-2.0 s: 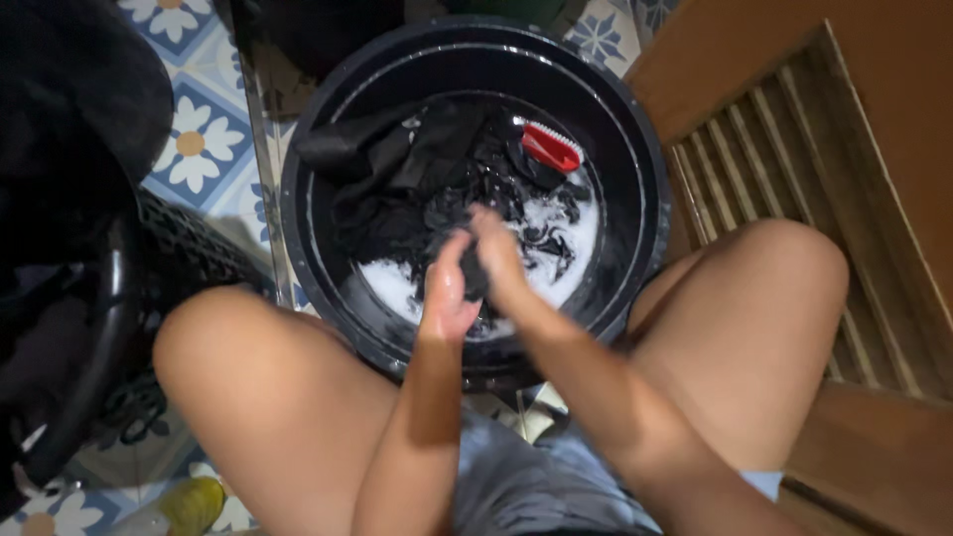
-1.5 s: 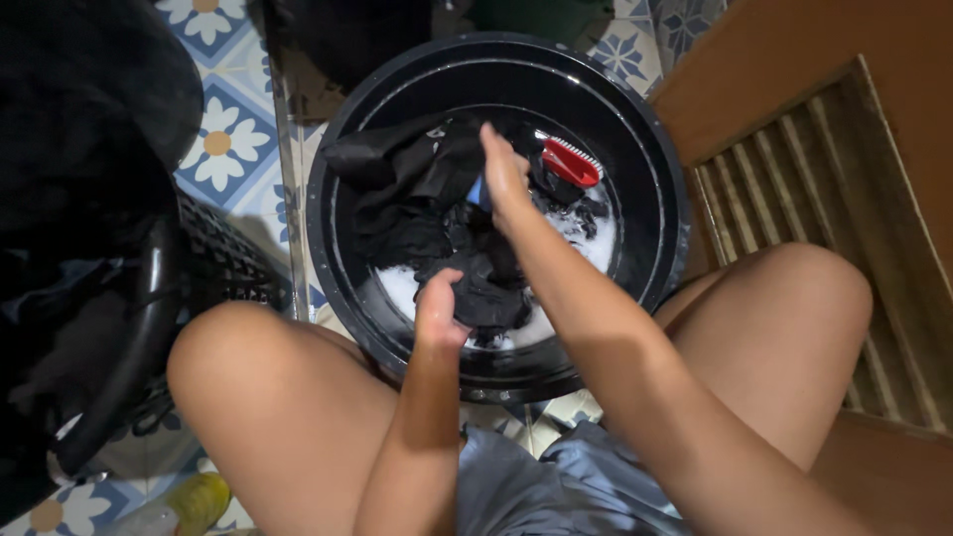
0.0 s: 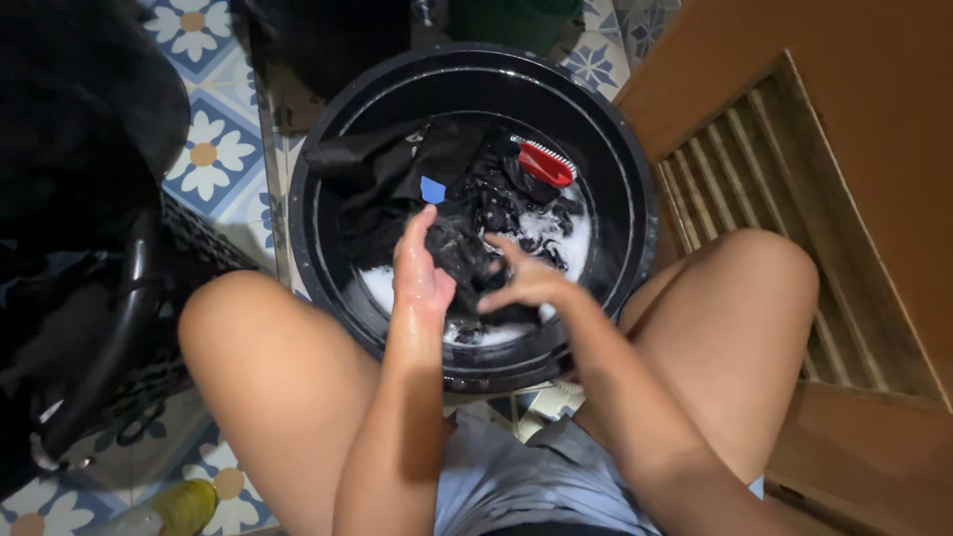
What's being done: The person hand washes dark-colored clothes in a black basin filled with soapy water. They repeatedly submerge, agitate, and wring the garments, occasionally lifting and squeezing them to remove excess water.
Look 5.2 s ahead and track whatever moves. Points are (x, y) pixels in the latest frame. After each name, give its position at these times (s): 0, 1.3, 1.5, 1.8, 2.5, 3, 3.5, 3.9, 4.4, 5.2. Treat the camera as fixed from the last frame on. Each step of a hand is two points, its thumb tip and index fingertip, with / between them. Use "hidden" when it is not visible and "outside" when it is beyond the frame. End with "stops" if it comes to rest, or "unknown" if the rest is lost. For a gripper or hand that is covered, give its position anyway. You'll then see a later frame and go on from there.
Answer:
small wet black garment: (466, 268) (468, 285) (471, 265) (472, 274) (451, 260) (479, 271) (486, 269) (502, 254) (447, 236) (470, 257)
left hand: (428, 209)/(441, 207) (432, 234)/(458, 231) (424, 223)/(440, 224) (438, 233)/(462, 238) (383, 204)/(381, 204) (444, 223)/(463, 232) (457, 225)/(475, 234) (516, 268)/(497, 226) (398, 223)/(384, 182) (434, 232)/(439, 218)
right hand: (483, 304)/(489, 235) (445, 250)/(459, 242) (495, 231)/(496, 215) (456, 256)/(469, 249) (500, 257)/(491, 224) (482, 220)/(494, 224) (493, 205)/(509, 219) (522, 202)/(510, 206) (487, 280)/(488, 248) (489, 235)/(492, 208)

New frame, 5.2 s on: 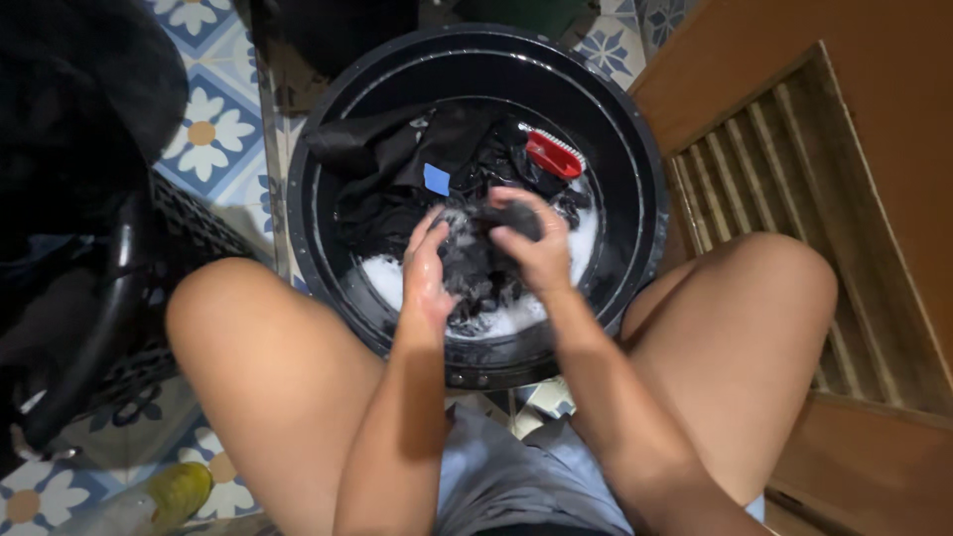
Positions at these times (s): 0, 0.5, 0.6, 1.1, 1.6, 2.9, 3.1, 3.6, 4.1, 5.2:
small wet black garment: (476, 256) (489, 254) (491, 260) (482, 279) (448, 253) (475, 275) (471, 246) (440, 247) (470, 244) (467, 237)
left hand: (439, 228)/(445, 213) (458, 226)/(457, 223) (464, 245)/(458, 230) (468, 253)/(457, 230) (447, 220)/(465, 214) (462, 254)/(461, 232) (430, 219)/(443, 193) (438, 215)/(453, 209) (448, 224)/(442, 225) (445, 215)/(464, 218)
right hand: (497, 236)/(501, 207) (525, 217)/(548, 215) (518, 243)/(538, 230) (512, 294)/(522, 274) (422, 260)/(435, 237) (502, 305)/(502, 264) (497, 264)/(503, 239) (415, 245)/(425, 216) (485, 274)/(504, 223) (448, 236)/(454, 217)

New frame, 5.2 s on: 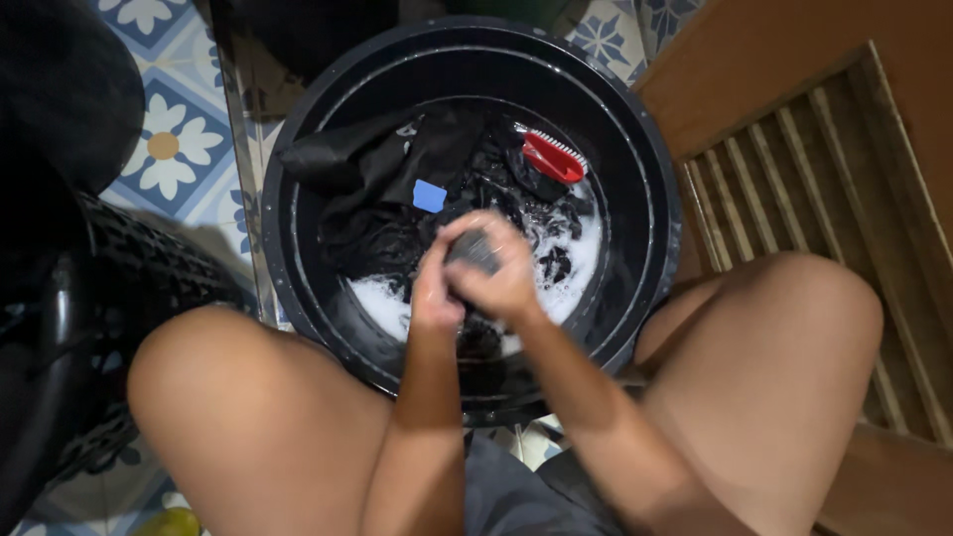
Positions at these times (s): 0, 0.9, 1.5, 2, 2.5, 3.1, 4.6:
small wet black garment: (472, 259) (487, 294) (474, 262) (476, 259) (489, 257) (482, 277) (463, 269)
left hand: (445, 232)/(465, 234) (464, 295)/(466, 272) (428, 232)/(439, 235) (430, 233)/(452, 235) (449, 223)/(456, 239) (463, 244)/(452, 233) (447, 241)/(444, 242)
right hand: (453, 266)/(459, 244) (517, 331)/(510, 279) (478, 273)/(483, 222) (496, 225)/(496, 197) (522, 218)/(539, 214) (508, 295)/(529, 259) (482, 307)/(504, 245)

